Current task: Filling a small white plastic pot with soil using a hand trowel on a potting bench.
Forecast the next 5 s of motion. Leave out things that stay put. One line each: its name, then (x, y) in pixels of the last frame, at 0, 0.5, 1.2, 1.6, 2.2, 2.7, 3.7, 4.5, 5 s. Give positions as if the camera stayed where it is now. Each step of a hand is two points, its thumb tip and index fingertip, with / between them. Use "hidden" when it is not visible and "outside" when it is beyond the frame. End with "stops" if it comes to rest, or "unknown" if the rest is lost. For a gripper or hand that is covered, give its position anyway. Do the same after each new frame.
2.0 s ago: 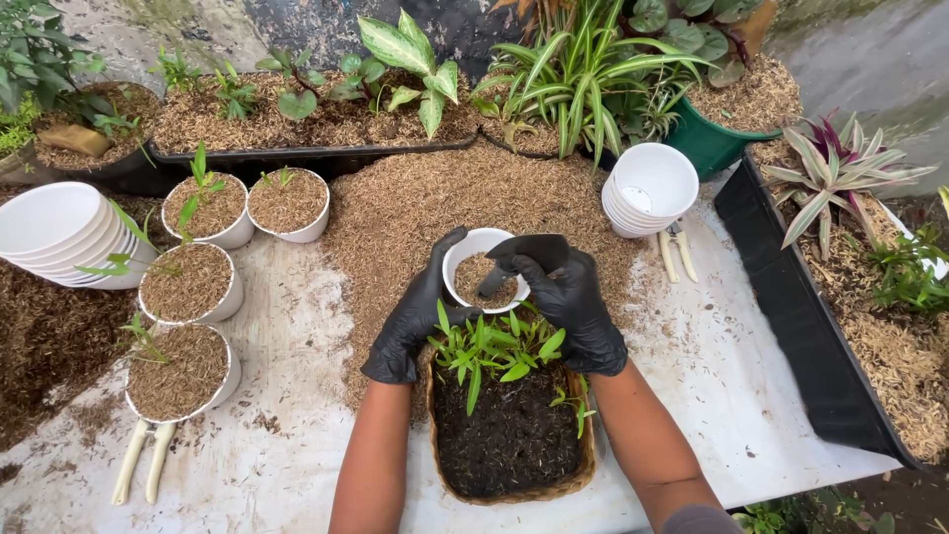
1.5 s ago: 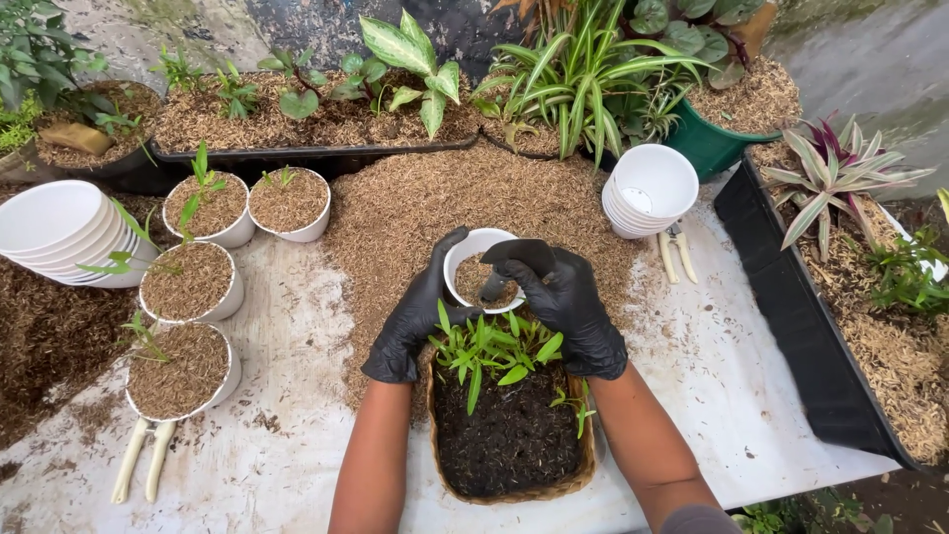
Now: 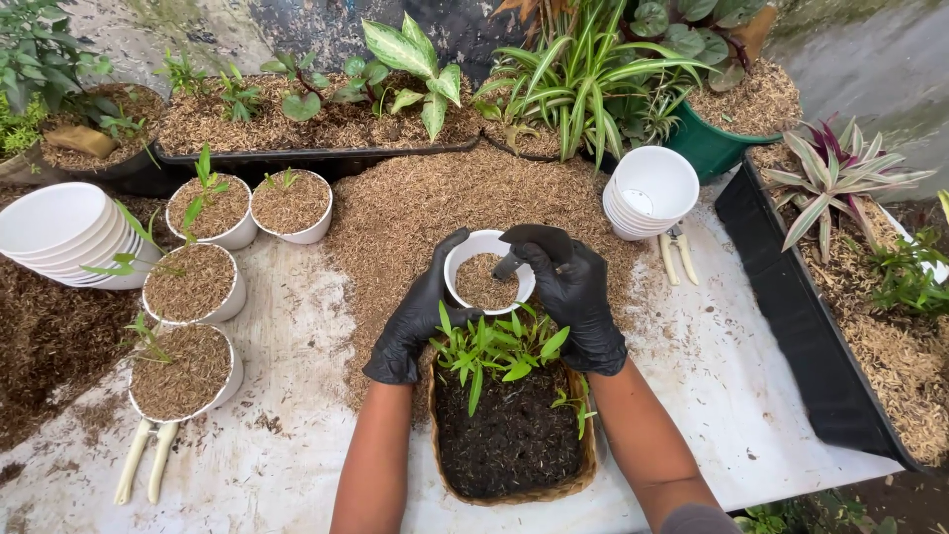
black hand trowel: (523, 249) (511, 254) (517, 244) (506, 253) (508, 266) (509, 256) (514, 257) (524, 246) (532, 243)
right hand: (526, 241)/(515, 237) (512, 247)/(503, 242) (518, 243)/(510, 234) (504, 251)/(494, 242) (498, 258)/(490, 249) (505, 252)/(500, 245) (521, 247)/(510, 242) (528, 239)/(514, 233) (534, 237)/(519, 229)

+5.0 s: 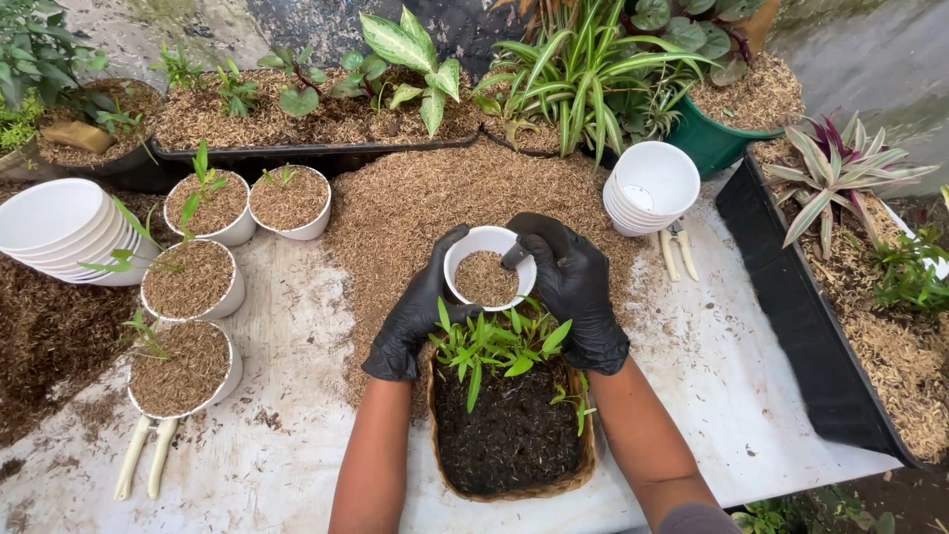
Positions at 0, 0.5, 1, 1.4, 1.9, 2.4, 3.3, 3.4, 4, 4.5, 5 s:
black hand trowel: (531, 239) (536, 243) (525, 252) (490, 266) (498, 253) (518, 239) (624, 279) (633, 283) (657, 324) (698, 291) (679, 278)
right hand: (533, 233)/(518, 225) (534, 240)/(533, 246) (528, 255)/(522, 262) (489, 263)/(479, 253) (498, 255)/(487, 238) (519, 238)/(510, 226) (638, 245)/(607, 253) (641, 258)/(613, 261) (634, 346)/(651, 283) (706, 311)/(710, 307) (693, 292)/(690, 287)

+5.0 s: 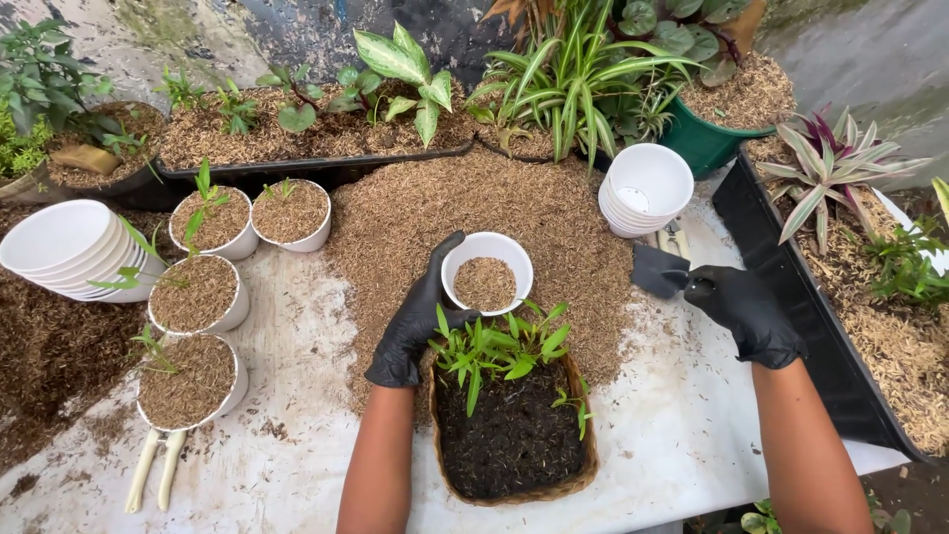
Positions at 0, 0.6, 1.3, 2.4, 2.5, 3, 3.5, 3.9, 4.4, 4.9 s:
black hand trowel: (676, 277) (658, 274) (645, 275) (610, 276) (585, 271) (682, 286) (654, 308) (640, 289) (594, 267) (678, 339)
right hand: (690, 291)/(687, 287) (673, 291)/(669, 282) (663, 293)/(664, 273) (629, 292)/(629, 273) (605, 285)/(605, 263) (704, 300)/(698, 291) (666, 321)/(657, 312) (658, 306)/(651, 295) (616, 283)/(619, 262) (706, 349)/(700, 338)

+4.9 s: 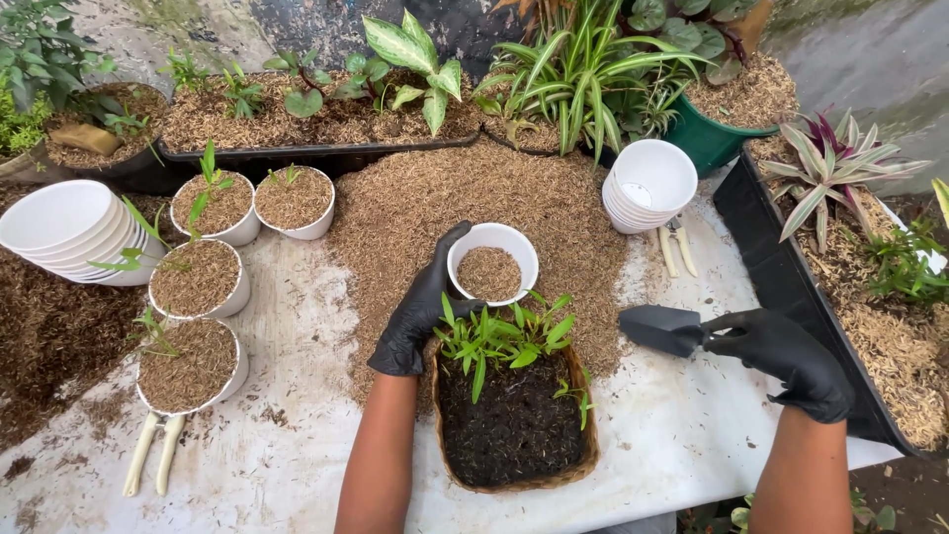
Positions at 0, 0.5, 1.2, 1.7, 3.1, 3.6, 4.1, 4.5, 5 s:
black hand trowel: (681, 334) (661, 313) (614, 247) (662, 305) (615, 212) (547, 221) (524, 235) (528, 237) (538, 222)
right hand: (709, 343)/(702, 334) (678, 326)/(668, 318) (638, 268)/(638, 245) (680, 321)/(674, 313) (577, 220)/(585, 199) (538, 219)/(531, 221) (512, 234)/(503, 228) (527, 237)/(521, 239) (536, 218)/(528, 213)

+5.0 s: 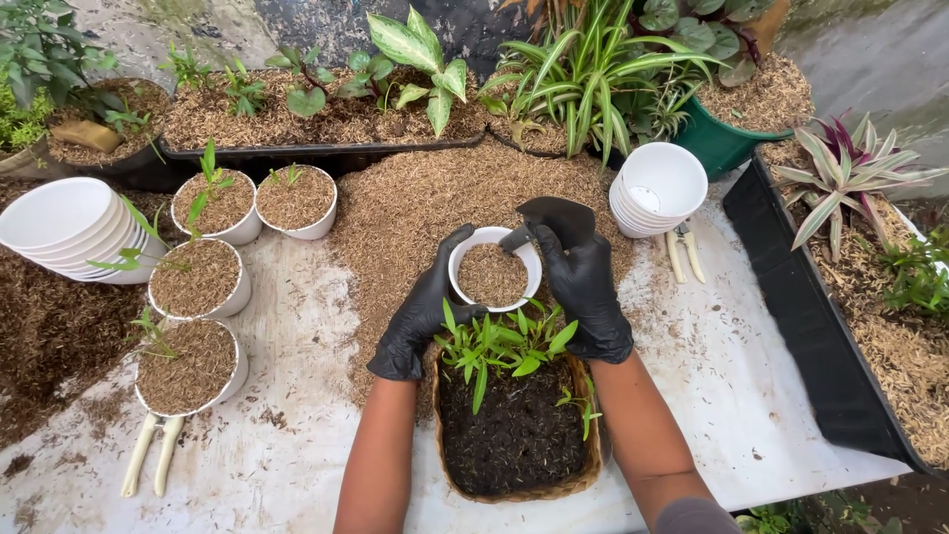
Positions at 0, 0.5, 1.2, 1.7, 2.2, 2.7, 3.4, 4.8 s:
black hand trowel: (543, 227) (520, 230) (502, 256) (522, 255) (551, 240) (533, 251) (506, 257) (530, 231)
right hand: (541, 223)/(533, 218) (500, 224)/(491, 218) (497, 255)/(484, 258) (519, 255)/(510, 254) (536, 233)/(532, 233) (516, 245)/(512, 238) (497, 256)/(487, 247) (531, 234)/(524, 233)

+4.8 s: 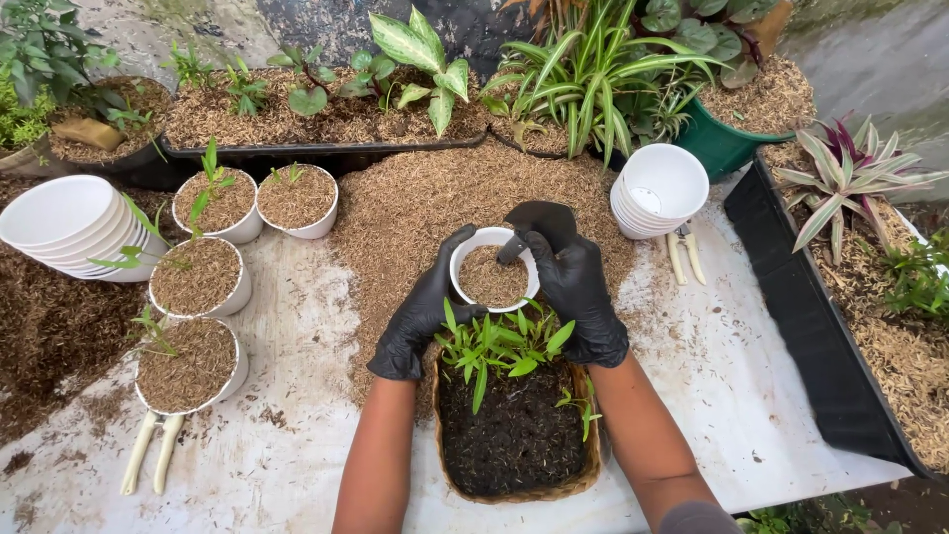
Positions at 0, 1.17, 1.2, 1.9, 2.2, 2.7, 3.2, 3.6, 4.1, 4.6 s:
black hand trowel: (531, 233) (505, 254) (509, 252) (540, 245) (547, 236) (545, 235) (520, 257) (519, 251) (529, 235) (513, 237)
right hand: (532, 236)/(525, 234) (499, 253)/(486, 252) (501, 252)/(488, 250) (530, 244)/(536, 235) (533, 223)/(529, 213) (541, 237)/(541, 233) (508, 250)/(499, 239) (508, 248)/(496, 236) (524, 226)/(521, 222) (512, 237)/(502, 229)

